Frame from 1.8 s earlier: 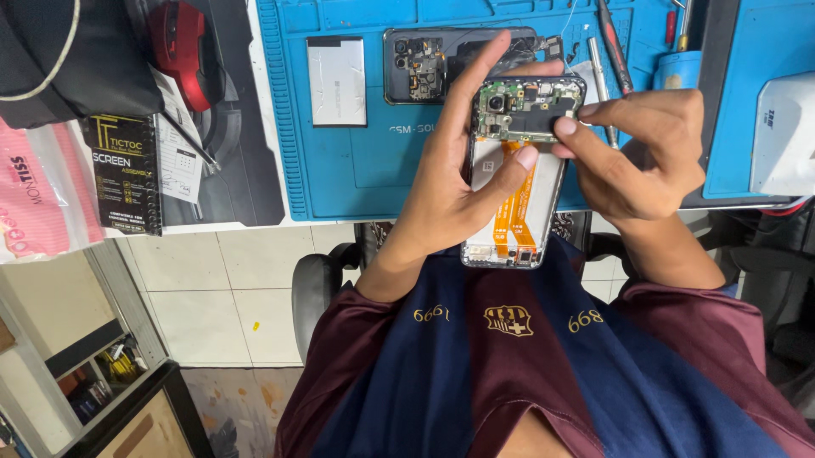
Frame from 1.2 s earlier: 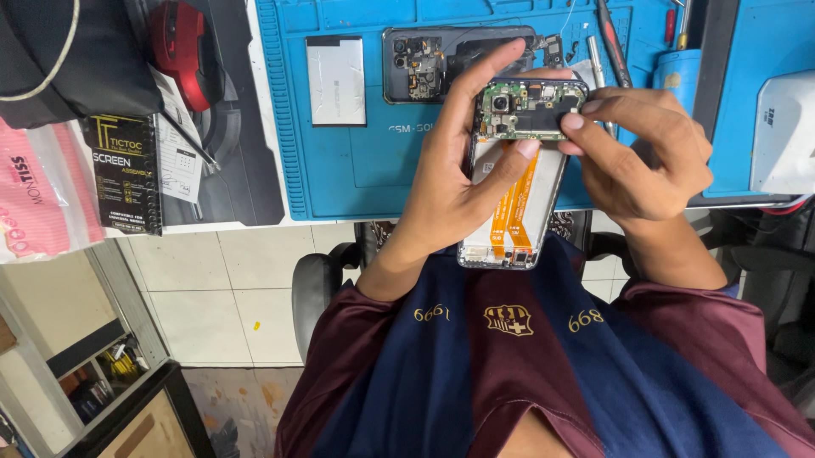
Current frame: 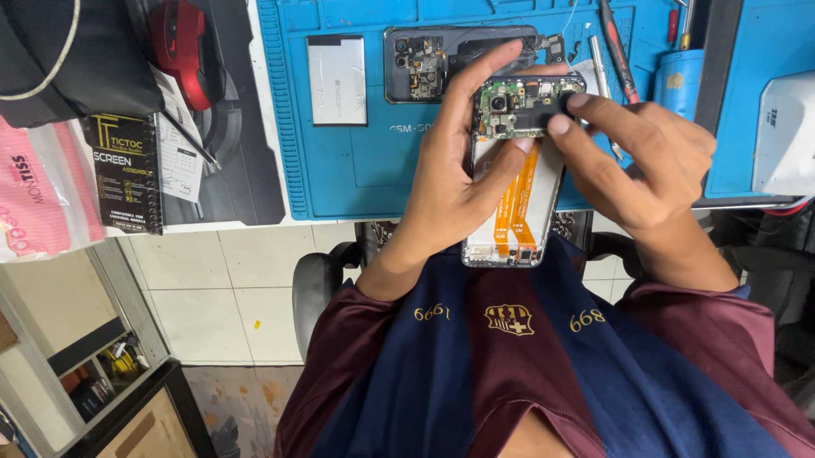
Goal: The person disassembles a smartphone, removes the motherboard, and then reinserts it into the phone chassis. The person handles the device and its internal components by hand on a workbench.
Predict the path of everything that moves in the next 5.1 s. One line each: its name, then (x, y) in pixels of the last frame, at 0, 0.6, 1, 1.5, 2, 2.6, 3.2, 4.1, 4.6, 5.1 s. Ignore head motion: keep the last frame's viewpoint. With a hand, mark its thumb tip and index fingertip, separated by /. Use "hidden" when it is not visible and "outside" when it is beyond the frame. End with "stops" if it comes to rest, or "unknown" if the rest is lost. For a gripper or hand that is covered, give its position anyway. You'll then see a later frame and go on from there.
left hand: (529, 138)/(511, 60) (527, 139)/(515, 59) (529, 143)/(519, 64) (524, 143)/(513, 64) (523, 143)/(513, 67) (521, 145)/(513, 68) (522, 147)/(515, 69) (520, 147)/(511, 70) (521, 146)/(512, 70) (521, 160)/(508, 64)
right hand: (555, 127)/(555, 120) (559, 137)/(535, 121) (552, 144)/(534, 129) (555, 150)/(529, 128) (555, 149)/(527, 129) (553, 153)/(525, 132) (554, 153)/(526, 134) (542, 150)/(522, 134) (538, 150)/(521, 134) (545, 157)/(519, 133)

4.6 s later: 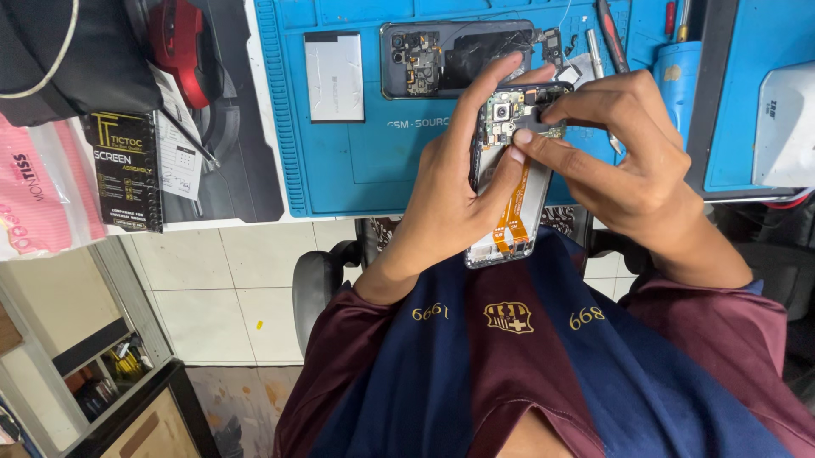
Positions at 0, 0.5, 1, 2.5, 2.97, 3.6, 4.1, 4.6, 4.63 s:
phone chassis with orange flex cables: (512, 177) (515, 181) (517, 186) (519, 194) (513, 186) (516, 182) (519, 180) (524, 189) (524, 189)
green phone motherboard: (523, 116) (526, 118) (531, 125) (534, 138) (522, 129) (525, 125) (526, 116) (530, 108) (530, 108)
left hand: (517, 145)/(507, 68) (518, 158)/(503, 62) (523, 161)/(507, 77) (524, 150)/(520, 104) (513, 143)/(502, 98) (518, 138)/(507, 76) (518, 134)/(504, 74) (503, 140)/(505, 54) (501, 142)/(504, 54)
right hand: (535, 148)/(516, 132) (542, 155)/(515, 131) (541, 151)/(508, 134) (557, 143)/(576, 115) (554, 152)/(574, 80) (553, 144)/(569, 72) (559, 128)/(569, 71) (575, 103)/(564, 53) (574, 102)/(562, 52)

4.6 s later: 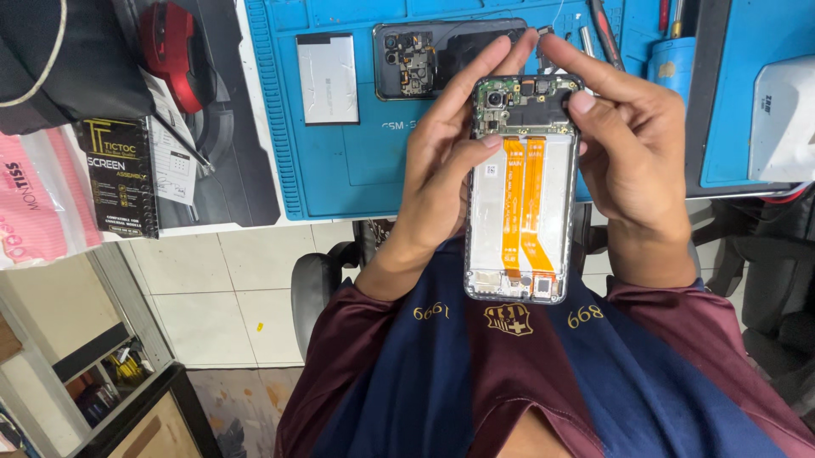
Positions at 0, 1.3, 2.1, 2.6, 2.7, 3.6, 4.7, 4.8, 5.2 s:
phone chassis with orange flex cables: (522, 188) (518, 165) (523, 152) (524, 147) (523, 147) (524, 147) (527, 149) (525, 148) (521, 146)
green phone motherboard: (527, 107) (528, 106) (527, 100) (526, 88) (526, 91) (532, 86) (538, 95) (535, 94) (531, 90)
left hand: (498, 141)/(501, 53) (523, 113)/(519, 64) (528, 107)/(522, 66) (493, 96)/(511, 48) (495, 95)/(513, 50) (521, 122)/(487, 19) (526, 121)/(510, 46) (527, 118)/(512, 47) (522, 111)/(511, 46)
right hand: (571, 101)/(560, 51) (542, 112)/(549, 74) (536, 102)/(542, 73) (540, 94)/(539, 68) (542, 95)/(541, 69) (545, 123)/(577, 30) (545, 116)/(570, 60) (541, 113)/(566, 58) (537, 108)/(566, 44)

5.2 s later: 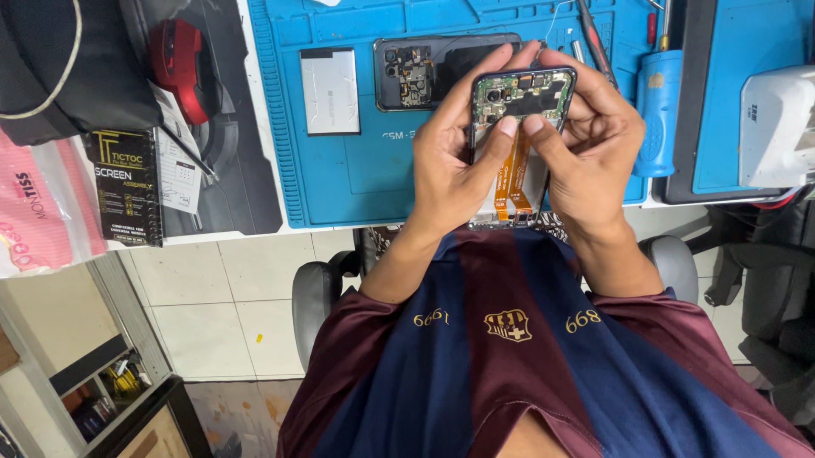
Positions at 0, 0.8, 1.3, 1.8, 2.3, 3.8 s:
phone chassis with orange flex cables: (514, 151) (516, 144) (512, 140) (509, 146) (513, 145) (513, 130)
green phone motherboard: (522, 98) (522, 89) (514, 84) (509, 89) (517, 89) (516, 70)
left hand: (514, 118)/(502, 57) (514, 111)/(502, 56) (515, 107)/(493, 51) (521, 110)/(492, 54) (530, 120)/(507, 79) (506, 97)/(508, 80)
right hand: (529, 115)/(555, 54) (525, 108)/(551, 50) (519, 106)/(544, 32) (535, 96)/(537, 47) (544, 93)/(549, 57) (531, 83)/(552, 21)

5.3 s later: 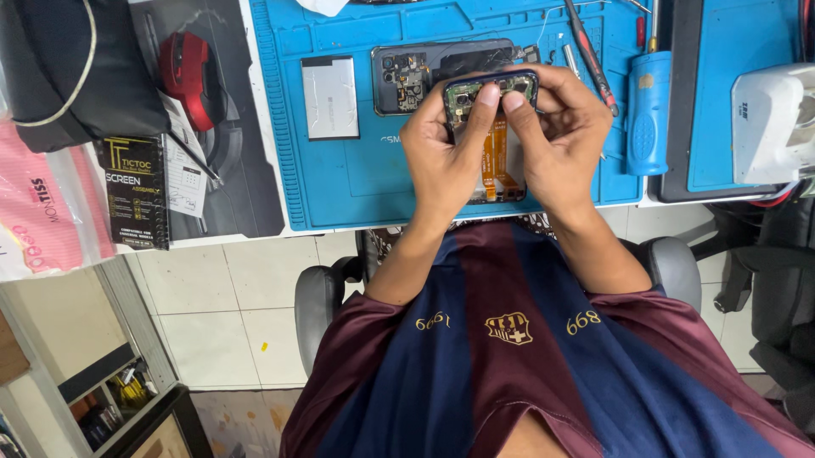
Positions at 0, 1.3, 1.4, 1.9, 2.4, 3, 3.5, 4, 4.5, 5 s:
phone chassis with orange flex cables: (493, 140) (496, 146) (497, 147) (493, 162) (495, 169) (503, 163) (513, 167) (490, 176) (503, 170) (505, 167)
green phone motherboard: (490, 99) (490, 86) (491, 87) (490, 93) (492, 101) (506, 158) (515, 167) (490, 118) (500, 109) (502, 109)
left hand: (491, 94)/(491, 81) (486, 99)/(486, 79) (486, 100)/(487, 82) (483, 102)/(475, 53) (488, 123)/(478, 62) (519, 160)/(510, 113) (527, 169)/(524, 132) (491, 126)/(489, 86) (495, 133)/(483, 76) (500, 133)/(488, 81)
right hand: (515, 97)/(516, 76) (517, 86)/(508, 61) (518, 87)/(511, 57) (516, 100)/(521, 39) (521, 106)/(514, 59) (545, 149)/(539, 127) (554, 155)/(545, 138) (525, 131)/(537, 69) (524, 127)/(546, 59) (517, 127)/(537, 69)

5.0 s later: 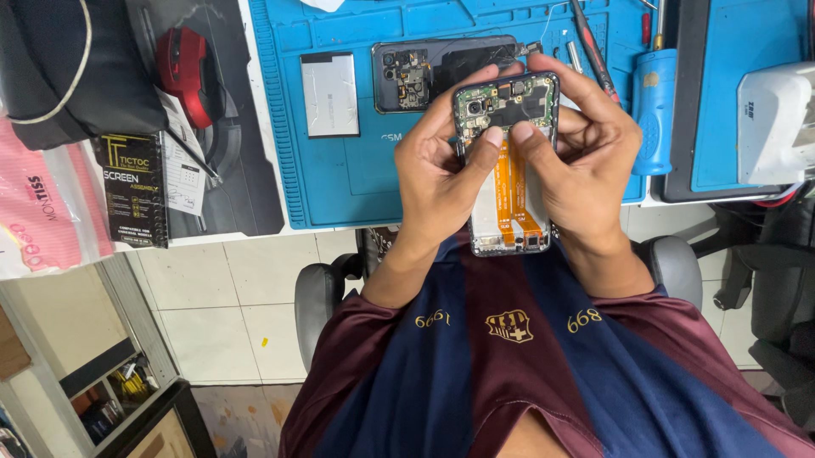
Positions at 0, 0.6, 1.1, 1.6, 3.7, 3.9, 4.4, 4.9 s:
phone chassis with orange flex cables: (508, 165) (482, 113) (473, 107) (472, 151) (485, 73) (465, 112) (469, 140) (468, 141)
green phone motherboard: (506, 106) (462, 57) (416, 82) (418, 153) hidden hidden hidden hidden
small black phone component: (532, 50) (532, 50) (532, 50) (532, 50) (532, 50) (532, 50) (561, 50) (561, 52)
left hand: (503, 131)/(491, 77) (467, 92)/(430, 36) (428, 127)/(383, 57) (430, 189)/(401, 112) (472, 125)/(497, 26) (456, 152)/(483, 68) (473, 176)/(490, 104) (472, 178)/(484, 97)
right hand: (520, 124)/(541, 64) (507, 133)/(521, 63) (560, 107)/(552, 71) (501, 195)/(516, 111) unknown

